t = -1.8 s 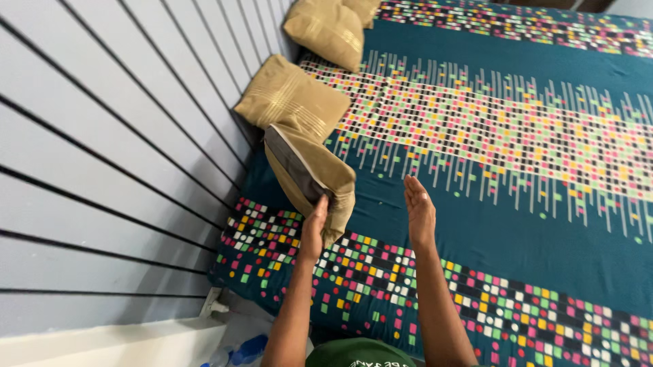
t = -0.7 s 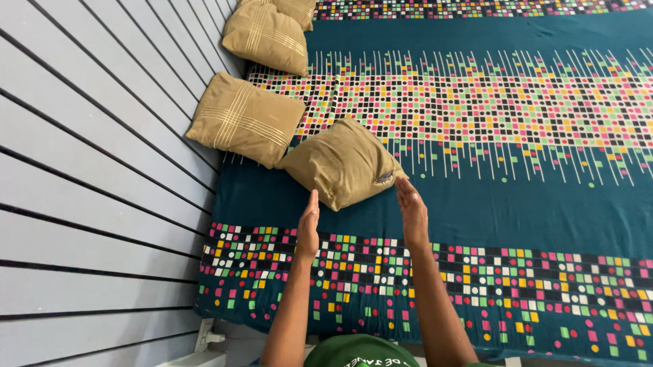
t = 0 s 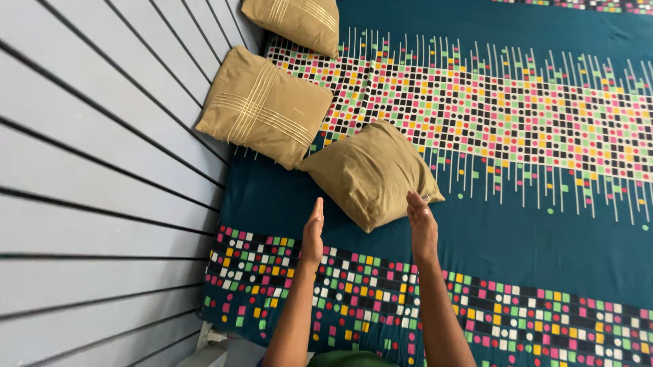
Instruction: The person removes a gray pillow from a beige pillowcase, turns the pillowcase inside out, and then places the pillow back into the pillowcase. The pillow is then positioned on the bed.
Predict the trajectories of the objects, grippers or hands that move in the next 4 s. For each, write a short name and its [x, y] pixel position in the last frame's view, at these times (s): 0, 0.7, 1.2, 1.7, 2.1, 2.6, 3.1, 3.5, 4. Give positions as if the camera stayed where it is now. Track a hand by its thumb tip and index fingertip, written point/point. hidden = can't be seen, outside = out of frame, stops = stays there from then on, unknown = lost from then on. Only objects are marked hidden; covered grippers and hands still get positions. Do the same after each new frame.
beige pillowcase: [371, 175] [370, 176] [377, 173] [415, 164] [375, 175] [377, 174] [377, 174] [372, 178] [365, 186]
left hand: [317, 217]/[320, 200] [306, 193]/[309, 184] [311, 176]/[318, 166] [364, 168]/[377, 152] [388, 182]/[397, 167] [341, 191]/[349, 174] [320, 186]/[326, 175] [305, 175]/[308, 166] [301, 173]/[302, 163]
right hand: [426, 207]/[414, 193] [422, 171]/[410, 162] [440, 184]/[431, 173] [502, 219]/[491, 197] [530, 251]/[519, 225] [481, 229]/[470, 207] [454, 196]/[443, 184] [447, 163]/[439, 157] [429, 160]/[419, 157]

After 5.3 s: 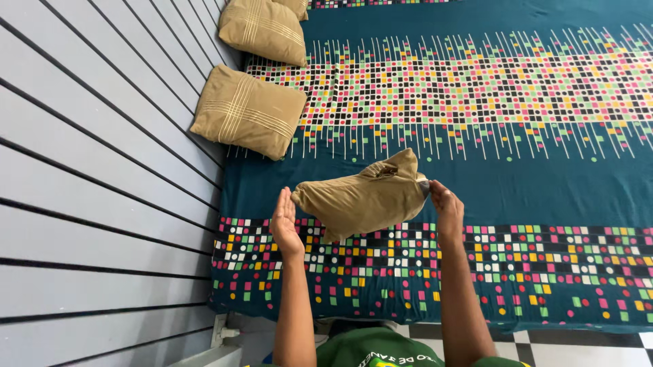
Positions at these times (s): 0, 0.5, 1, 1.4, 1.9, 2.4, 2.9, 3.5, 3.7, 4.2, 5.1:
beige pillowcase: [359, 199] [362, 202] [353, 200] [335, 201] [309, 209] [292, 220] [295, 219] [311, 216] [315, 219] [321, 222] [317, 227]
gray pillow: [421, 190] [420, 188] [407, 181] [377, 179] [323, 186] [290, 203] [291, 201] [301, 200] [308, 203] [312, 208] [305, 214]
left hand: [277, 212]/[284, 189] [309, 205]/[314, 183] [305, 199]/[307, 180] [284, 201]/[286, 185] [260, 212]/[260, 196] [231, 220]/[229, 197] [243, 208]/[243, 185] [255, 207]/[254, 185] [253, 209]/[253, 189] [258, 218]/[254, 197] [260, 235]/[255, 211]
right hand: [448, 190]/[434, 181] [442, 190]/[429, 177] [431, 183]/[417, 168] [406, 174]/[392, 161] [355, 171]/[340, 163] [304, 186]/[289, 180] [309, 183]/[293, 178] [337, 178]/[320, 174] [351, 180]/[334, 176] [359, 183]/[341, 180] [347, 176]/[330, 172]

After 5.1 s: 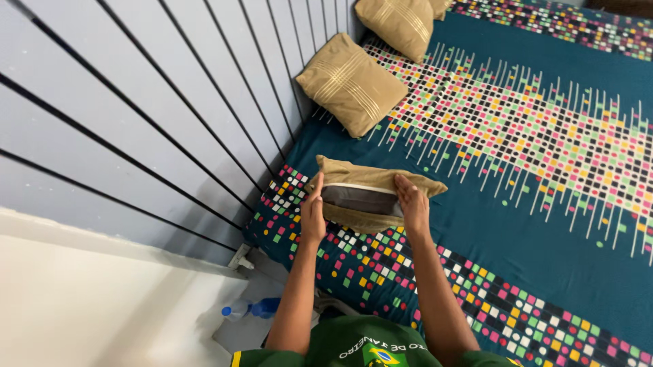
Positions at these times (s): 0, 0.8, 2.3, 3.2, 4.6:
beige pillowcase: [365, 216] [363, 214] [360, 204] stops
gray pillow: [361, 200] [360, 197] [363, 188] [364, 183] [370, 189]
left hand: [316, 196]/[321, 174] [319, 210]/[320, 192] [312, 190]/[321, 173] [309, 185]/[320, 171] [314, 170]/[327, 163]
right hand: [416, 185]/[400, 175] [394, 170]/[382, 167] [401, 196]/[391, 185] [398, 192]/[390, 182] [389, 204]/[388, 190]

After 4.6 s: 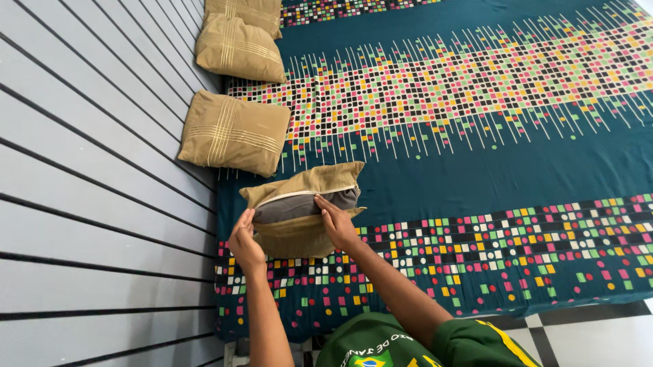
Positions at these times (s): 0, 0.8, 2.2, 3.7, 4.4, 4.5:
left hand: [239, 224]/[248, 209] [244, 221]/[248, 205] [236, 222]/[249, 213] [238, 234]/[251, 236] [243, 224]/[254, 221] [244, 220]/[255, 216]
right hand: [324, 210]/[316, 198] [328, 220]/[316, 207] [332, 182]/[327, 175] [330, 179]/[332, 188] [346, 172]/[347, 180] [352, 172]/[348, 177]

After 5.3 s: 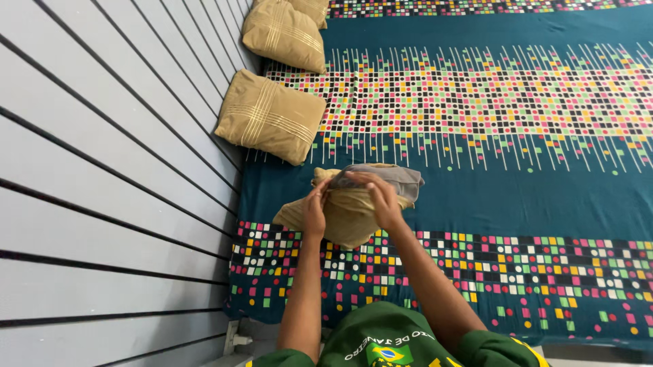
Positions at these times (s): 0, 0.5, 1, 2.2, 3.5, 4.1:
beige pillowcase: [345, 212] [350, 208] [351, 208] [349, 207] [378, 207] [376, 205]
gray pillow: [386, 181] [394, 177] [383, 179] [400, 185] [422, 180] [429, 181]
left hand: [316, 191]/[328, 179] [335, 193]/[344, 181] [337, 200]/[347, 190] [346, 210]/[351, 194] [371, 213]/[371, 198] [331, 225]/[326, 207]
right hand: [370, 182]/[353, 176] [367, 177]/[357, 167] [389, 167]/[381, 161] [373, 181]/[362, 179] [405, 176]/[393, 177] [411, 173]/[398, 171]

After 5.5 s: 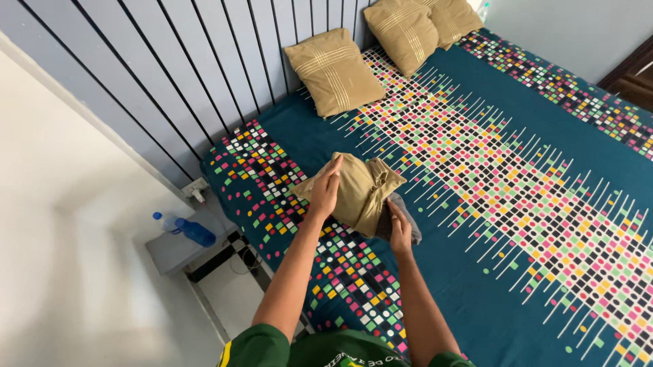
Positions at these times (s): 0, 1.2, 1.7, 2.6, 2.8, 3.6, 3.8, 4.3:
beige pillowcase: [353, 192] [360, 195] [397, 197] [403, 205] [405, 203] [339, 166] [344, 170] [350, 172]
gray pillow: [398, 218] [403, 225] [408, 244] [416, 255] [399, 255] [290, 175] [293, 162] [301, 163]
left hand: [336, 171]/[342, 156] [337, 174]/[345, 156] [329, 181]/[335, 167] [345, 180]/[347, 169] [356, 170]/[360, 155] [347, 151]/[353, 132] [351, 160]/[358, 138] [340, 164]/[355, 161]
right hand: [395, 212]/[389, 200] [400, 218]/[395, 205] [428, 226]/[425, 217] [444, 235]/[438, 227] [443, 237]/[437, 229] [387, 190]/[387, 178] [353, 175]/[354, 160] [370, 184]/[373, 174]

